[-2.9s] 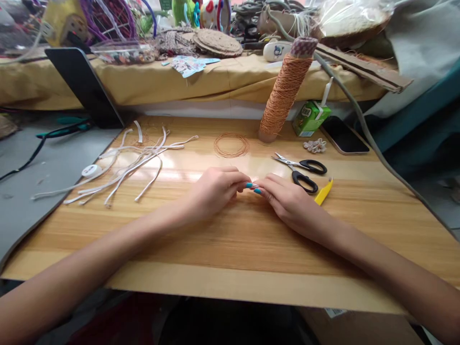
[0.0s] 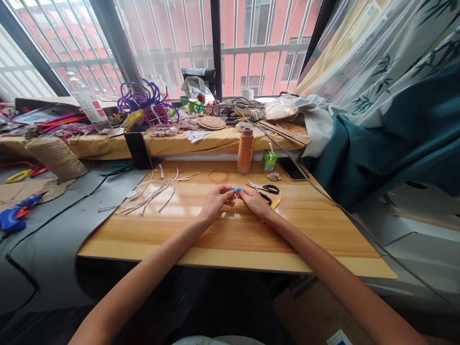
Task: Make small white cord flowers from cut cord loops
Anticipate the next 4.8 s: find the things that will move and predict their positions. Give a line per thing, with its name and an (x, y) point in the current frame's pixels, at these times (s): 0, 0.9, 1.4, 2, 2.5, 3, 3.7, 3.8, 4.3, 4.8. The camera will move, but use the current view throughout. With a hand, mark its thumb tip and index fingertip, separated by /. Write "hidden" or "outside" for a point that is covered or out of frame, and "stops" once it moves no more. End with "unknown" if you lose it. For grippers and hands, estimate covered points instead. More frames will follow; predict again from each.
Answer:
folded white cord piece: (237, 193) (231, 191) (226, 192) (232, 192) (231, 196) (229, 195) (229, 203) (230, 199) (229, 203) (230, 198)
thin orange thread piece: (234, 196) (225, 199) (222, 196) (227, 197) (226, 197) (226, 196) (226, 205) (227, 203) (229, 202) (235, 198)
left hand: (238, 191)/(235, 193) (231, 192)/(231, 195) (227, 190)/(226, 194) (230, 195)/(231, 196) (224, 195)/(226, 199) (228, 197)/(229, 201) (225, 198)/(226, 203) (226, 198)/(227, 203) (224, 198)/(226, 203) (229, 199)/(232, 204)
right hand: (237, 189)/(240, 199) (232, 186)/(235, 197) (226, 190)/(227, 196) (233, 187)/(236, 197) (233, 192)/(240, 200) (231, 193)/(236, 202) (231, 199)/(237, 207) (232, 196)/(237, 204) (231, 199)/(238, 207) (233, 193)/(236, 202)

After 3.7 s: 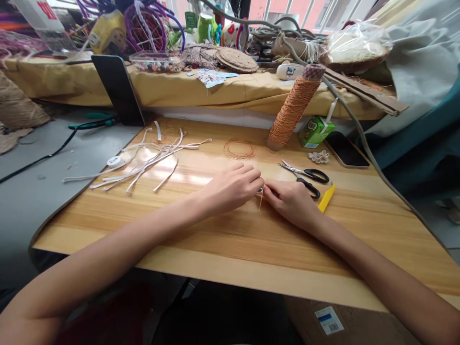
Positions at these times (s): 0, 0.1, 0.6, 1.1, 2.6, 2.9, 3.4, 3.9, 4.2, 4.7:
folded white cord piece: (261, 192) (263, 187) (262, 192) (264, 185) (262, 183) (257, 185) (257, 186) (258, 187) (258, 187) (271, 194)
thin orange thread piece: (261, 196) (262, 193) (267, 194) (280, 189) (269, 185) (277, 184) (288, 198) (296, 192) (294, 192) (288, 185)
left hand: (257, 185)/(254, 191) (259, 185)/(258, 191) (254, 184)/(256, 191) (264, 188)/(266, 194) (261, 187)/(260, 195) (258, 189)/(255, 198) (261, 192)/(263, 188) (259, 189)/(260, 190) (265, 193)/(260, 192) (262, 193)/(260, 195)
right hand: (264, 187)/(271, 200) (267, 182)/(272, 195) (265, 187)/(276, 201) (270, 179)/(272, 191) (267, 175)/(270, 192) (260, 188)/(262, 195) (261, 187)/(264, 196) (262, 184)/(269, 197) (261, 183)/(270, 196) (271, 180)/(277, 195)

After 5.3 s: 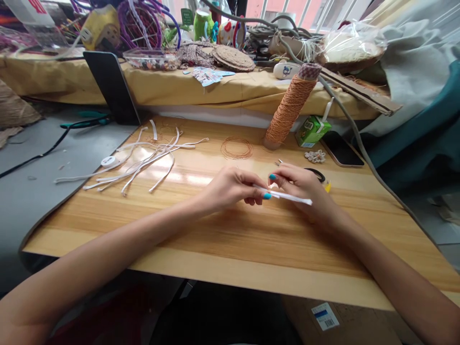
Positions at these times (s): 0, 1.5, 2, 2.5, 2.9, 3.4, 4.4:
folded white cord piece: (286, 196) (268, 165) (264, 177) (280, 203) (267, 175) (267, 194) (262, 195)
thin orange thread piece: (274, 186) (260, 177) (257, 186) (271, 189) (255, 187) (265, 192) hidden
left hand: (268, 194)/(269, 196) (252, 168)/(253, 172) (248, 176)/(251, 178) (265, 196)/(271, 200) (253, 176)/(255, 180) (252, 191)/(260, 197) (253, 188)/(260, 189)
right hand: (271, 177)/(272, 188) (260, 189)/(258, 198) (263, 193)/(255, 195) (270, 180)/(268, 189) (259, 198)/(262, 205) (271, 190)/(263, 192) (260, 184)/(263, 200)

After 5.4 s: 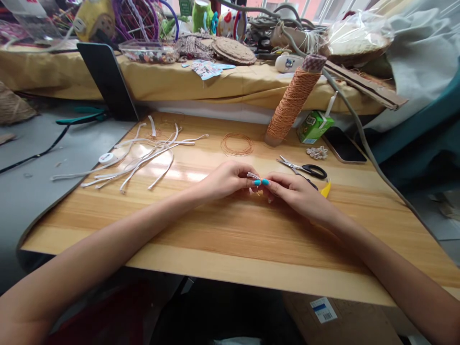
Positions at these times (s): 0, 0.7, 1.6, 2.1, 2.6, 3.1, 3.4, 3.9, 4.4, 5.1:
folded white cord piece: (257, 178) (257, 181) (257, 180) (263, 182) (281, 191) (276, 193) (276, 192) (275, 191) stops
thin orange thread piece: (259, 189) (261, 187) (256, 193) (260, 189) (265, 182) (262, 175) (262, 176) (264, 176) (262, 173) (263, 178)
left hand: (261, 183)/(258, 187) (261, 187)/(260, 190) (262, 187)/(257, 190) (261, 186)/(261, 192) (262, 181)/(261, 179) (260, 170)/(258, 171) (261, 174)/(258, 172) (264, 179)/(268, 176) (261, 170)/(264, 173) (260, 178)/(263, 183)
right hand: (262, 182)/(262, 195) (263, 184)/(263, 198) (263, 184)/(257, 191) (264, 180)/(267, 194) (266, 173)/(270, 187) (265, 173)/(264, 186) (268, 173)/(266, 185) (269, 172)/(265, 184) (270, 170)/(266, 183) (267, 172)/(268, 189)

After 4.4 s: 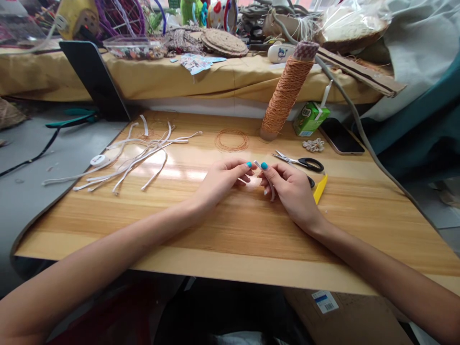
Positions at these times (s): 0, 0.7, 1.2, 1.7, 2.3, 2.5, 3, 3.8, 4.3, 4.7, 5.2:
folded white cord piece: (269, 183) (267, 184) (266, 178) (263, 179) (260, 169) (260, 168) (259, 169) (259, 172) (261, 174) (263, 173) (271, 184)
thin orange thread piece: (255, 169) (256, 174) (258, 174) (258, 178) (257, 174) (257, 177) (255, 169) (257, 175) stops
left hand: (254, 165)/(258, 168) (254, 174)/(257, 178) (255, 175)/(256, 171) (257, 182)/(258, 178) (250, 174)/(250, 181) (250, 178)/(251, 185) (251, 161)/(247, 167) (257, 175)/(254, 182) (252, 174)/(252, 175) (251, 176)/(250, 178) (257, 178)/(248, 179)
right hand: (263, 165)/(261, 178) (259, 167)/(262, 184) (260, 168)/(262, 184) (258, 172)/(262, 188) (263, 167)/(263, 181) stops

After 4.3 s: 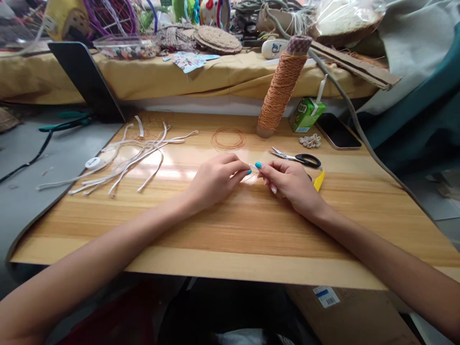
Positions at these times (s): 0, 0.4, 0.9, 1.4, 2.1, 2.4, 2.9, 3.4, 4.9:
folded white cord piece: (257, 172) (259, 170) (267, 181) (270, 184) (270, 182) (272, 183) (270, 184) (270, 184) (268, 177)
left hand: (248, 171)/(248, 173) (247, 174)/(246, 176) (253, 176)/(245, 177) (251, 173)/(252, 172) (250, 172)/(257, 168) (250, 175)/(256, 174) (248, 176)/(253, 177) (249, 175)/(254, 176) (245, 160)/(246, 160)

